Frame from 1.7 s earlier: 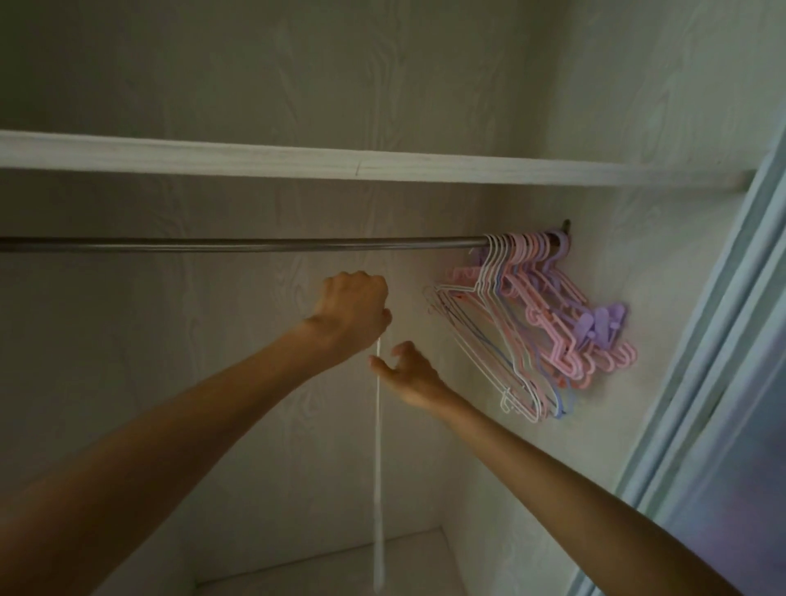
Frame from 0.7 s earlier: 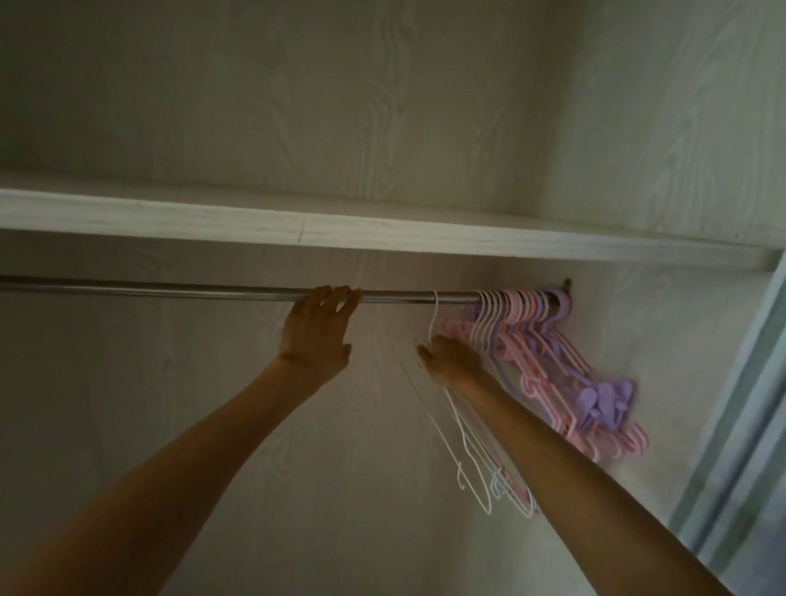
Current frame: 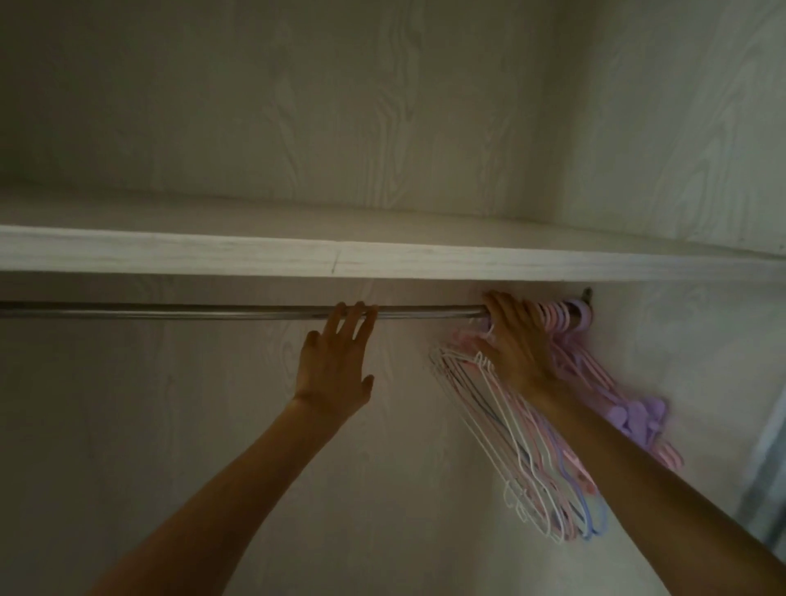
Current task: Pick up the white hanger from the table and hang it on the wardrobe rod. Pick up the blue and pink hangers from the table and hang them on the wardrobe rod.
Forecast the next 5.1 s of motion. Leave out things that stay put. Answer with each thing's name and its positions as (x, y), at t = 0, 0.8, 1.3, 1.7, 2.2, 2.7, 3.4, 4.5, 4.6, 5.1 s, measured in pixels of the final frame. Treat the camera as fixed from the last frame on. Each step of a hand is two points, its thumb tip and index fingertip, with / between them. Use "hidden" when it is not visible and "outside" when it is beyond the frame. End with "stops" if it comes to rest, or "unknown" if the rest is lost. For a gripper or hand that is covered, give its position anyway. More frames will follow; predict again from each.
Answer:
white wire hanger: (494, 430) (484, 401) (484, 401) hidden hidden hidden hidden hidden hidden hidden
left hand: (381, 366)/(373, 296) (411, 467)/(417, 422) outside outside outside outside outside outside outside outside
right hand: (472, 338)/(488, 300) (532, 493)/(525, 485) outside outside outside outside outside outside outside outside

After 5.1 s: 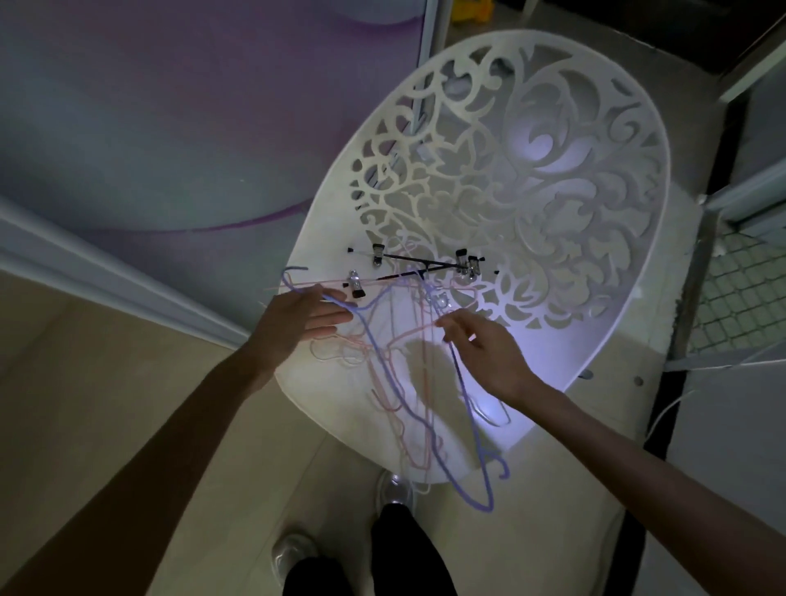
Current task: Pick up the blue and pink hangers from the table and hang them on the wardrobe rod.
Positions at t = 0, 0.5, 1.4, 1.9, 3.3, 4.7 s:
blue wire hanger: (418, 369) (312, 385) (242, 430) (223, 415) (216, 413) (296, 432)
pink wire hanger: (368, 305) (368, 305) (422, 327) (420, 345) (396, 338) (441, 319)
left hand: (322, 283)/(345, 297) (188, 325)/(212, 340) (158, 294)/(203, 298) (227, 284)/(267, 309) (256, 360)/(278, 345) (330, 354)/(329, 365)
right hand: (448, 318)/(433, 326) (382, 362)/(389, 364) (498, 344)/(511, 333) (495, 370)/(482, 379) (447, 363)/(434, 367) (479, 348)/(467, 358)

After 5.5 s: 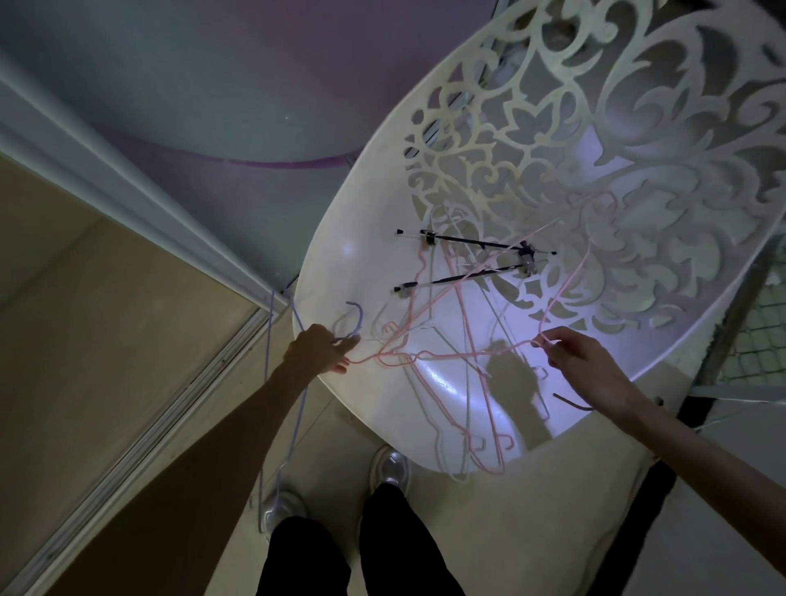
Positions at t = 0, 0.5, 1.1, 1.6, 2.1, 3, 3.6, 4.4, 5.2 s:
blue wire hanger: (282, 399) (293, 388) (323, 391) (291, 396) (301, 394) (295, 368) (287, 370) (292, 391) (286, 357)
pink wire hanger: (491, 307) (498, 315) (485, 311) (463, 310) (473, 318) (481, 310) (480, 323) (535, 324) (527, 319)
left hand: (357, 336)/(342, 350) (352, 342)/(349, 348) (368, 332)/(374, 343) (363, 321)/(355, 325) (357, 319)/(359, 332) (358, 320)/(348, 324) (368, 325)/(359, 349) (365, 308)/(360, 311) (363, 310)/(362, 319)
right hand: (542, 337)/(528, 345) (527, 352)/(529, 356) (532, 326)/(517, 339) (513, 323)/(504, 335) (379, 390)/(391, 321) (405, 346)/(406, 321) (402, 365)/(396, 335) (396, 331)/(401, 303) (403, 294)/(419, 294)

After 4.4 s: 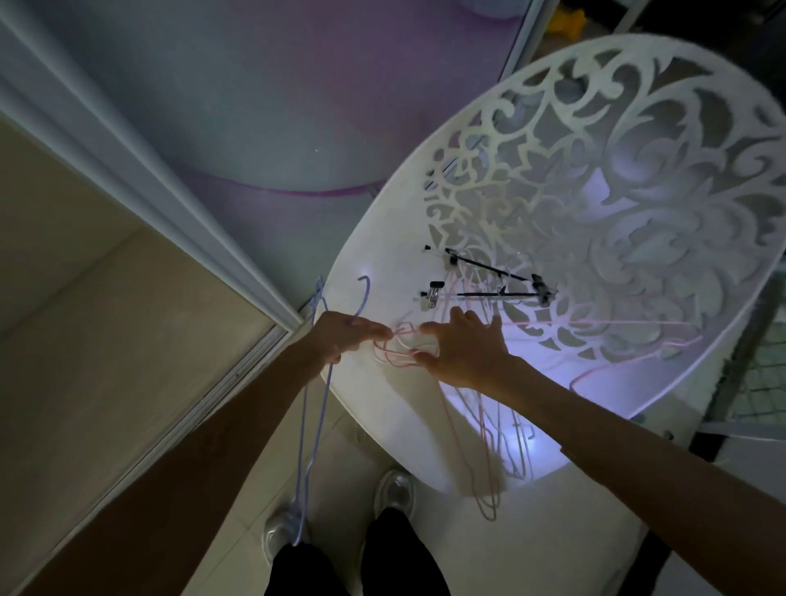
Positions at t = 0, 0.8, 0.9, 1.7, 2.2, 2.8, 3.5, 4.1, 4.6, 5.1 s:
blue wire hanger: (313, 406) (308, 371) (303, 388) outside hidden hidden hidden hidden hidden hidden
pink wire hanger: (547, 350) (537, 345) (550, 351) (225, 581) hidden hidden hidden hidden hidden hidden
left hand: (385, 329)/(379, 332) (383, 331)/(381, 339) (371, 320)/(375, 334) outside unknown
right hand: (413, 352)/(419, 326) (421, 317)/(435, 317) (428, 327)/(437, 307) unknown

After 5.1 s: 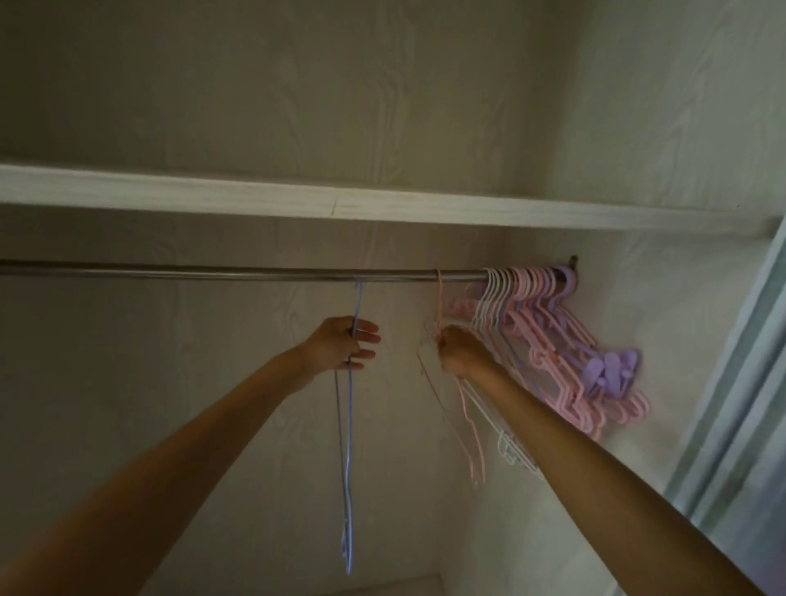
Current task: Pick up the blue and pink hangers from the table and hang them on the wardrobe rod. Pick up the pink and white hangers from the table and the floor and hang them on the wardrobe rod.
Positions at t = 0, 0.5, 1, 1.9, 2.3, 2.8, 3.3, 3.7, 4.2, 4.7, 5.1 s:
blue wire hanger: (345, 442) (339, 443) (353, 452) (445, 388) (442, 408) (437, 394) (468, 389) (470, 384) (470, 384) (470, 384) hidden
pink wire hanger: (452, 399) (411, 370) (471, 378) (482, 390) (482, 390) hidden hidden hidden hidden hidden hidden
left hand: (357, 349)/(373, 334) (351, 352)/(369, 336) (381, 332)/(393, 343) (373, 310)/(371, 254) (375, 324)/(370, 260) (380, 325)/(372, 258) (381, 332)/(370, 264) (388, 379)/(393, 336) outside outside outside
right hand: (443, 348)/(444, 344) (428, 293)/(432, 260) (473, 294)/(475, 255) (442, 326)/(447, 341) (433, 345)/(442, 359) (434, 300)/(438, 258) (469, 305)/(473, 262) (504, 370)/(503, 361) outside outside outside

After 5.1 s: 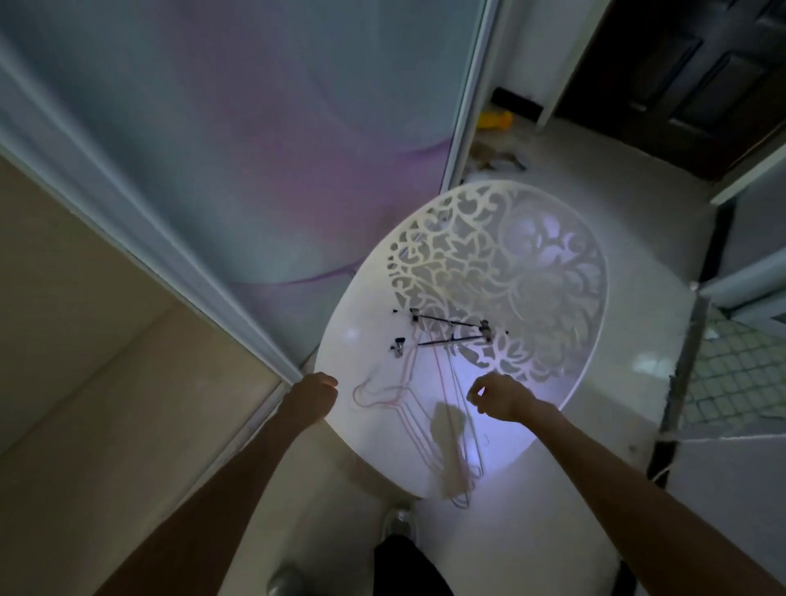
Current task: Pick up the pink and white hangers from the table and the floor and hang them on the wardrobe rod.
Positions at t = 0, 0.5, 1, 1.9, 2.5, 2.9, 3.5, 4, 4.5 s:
pink wire hanger: (432, 412) (432, 412) (426, 406) (382, 371) (379, 286) (367, 313) (343, 438) (319, 494) (7, 553)
white wire hanger: (451, 399) (451, 399) (455, 399) (480, 369) (504, 351) (474, 379) (447, 446) (356, 495) (171, 500)
left hand: (328, 390)/(334, 382) (373, 411)/(365, 407) (406, 397)/(415, 399) (369, 339)/(378, 347) (360, 266)/(375, 271) (326, 281)/(343, 283) (267, 396)/(276, 395) (241, 489)/(234, 517) outside
right hand: (470, 396)/(471, 400) (431, 417)/(432, 410) (439, 406)/(430, 406) (490, 348)/(478, 335) (517, 333)/(501, 330) (453, 378)/(458, 392) (436, 427)/(416, 424) (326, 535)/(302, 502) (119, 546)/(92, 538)

